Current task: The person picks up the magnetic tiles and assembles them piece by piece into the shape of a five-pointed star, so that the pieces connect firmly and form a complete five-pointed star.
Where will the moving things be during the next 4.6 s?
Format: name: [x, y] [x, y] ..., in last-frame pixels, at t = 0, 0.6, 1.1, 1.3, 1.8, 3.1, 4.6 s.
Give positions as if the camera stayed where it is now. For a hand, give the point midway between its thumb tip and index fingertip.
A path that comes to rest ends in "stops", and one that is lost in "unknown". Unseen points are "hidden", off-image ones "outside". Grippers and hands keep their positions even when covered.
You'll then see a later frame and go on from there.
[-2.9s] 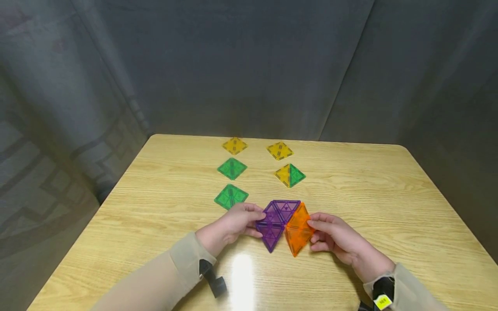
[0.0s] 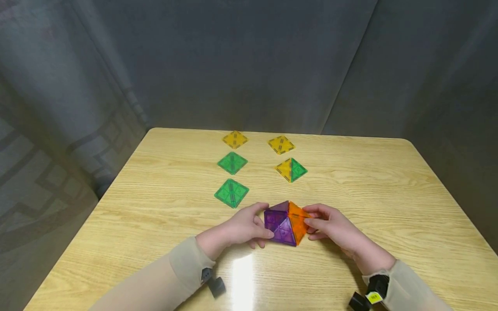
left hand: [274, 221] [273, 222] [272, 221] [272, 220] [263, 213] [203, 185] [221, 194]
right hand: [307, 217] [306, 217] [306, 214] [307, 213] [311, 202] [257, 183] [254, 184]

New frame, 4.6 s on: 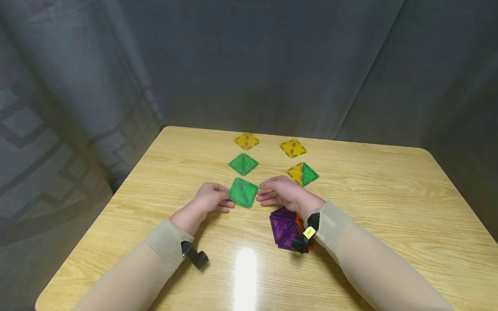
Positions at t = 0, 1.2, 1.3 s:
green diamond magnetic tile pair: [244, 193] [266, 187] hidden
left hand: [232, 195] [253, 191] unknown
right hand: [264, 187] [285, 184] unknown

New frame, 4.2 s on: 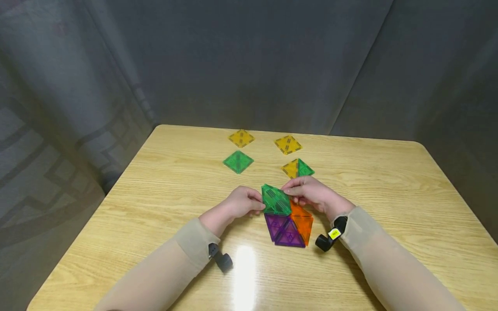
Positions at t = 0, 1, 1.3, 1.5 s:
left hand: [267, 208] [268, 205] [254, 167] unknown
right hand: [286, 192] [292, 190] [325, 166] unknown

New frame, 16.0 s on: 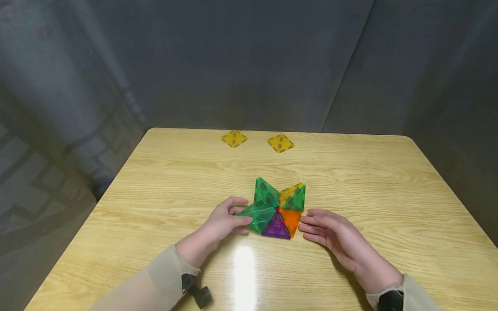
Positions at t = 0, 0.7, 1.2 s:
green diamond magnetic tile pair: [258, 216] [251, 207] [251, 207]
left hand: [253, 213] [248, 202] [214, 158]
right hand: [316, 214] [322, 204] [336, 156]

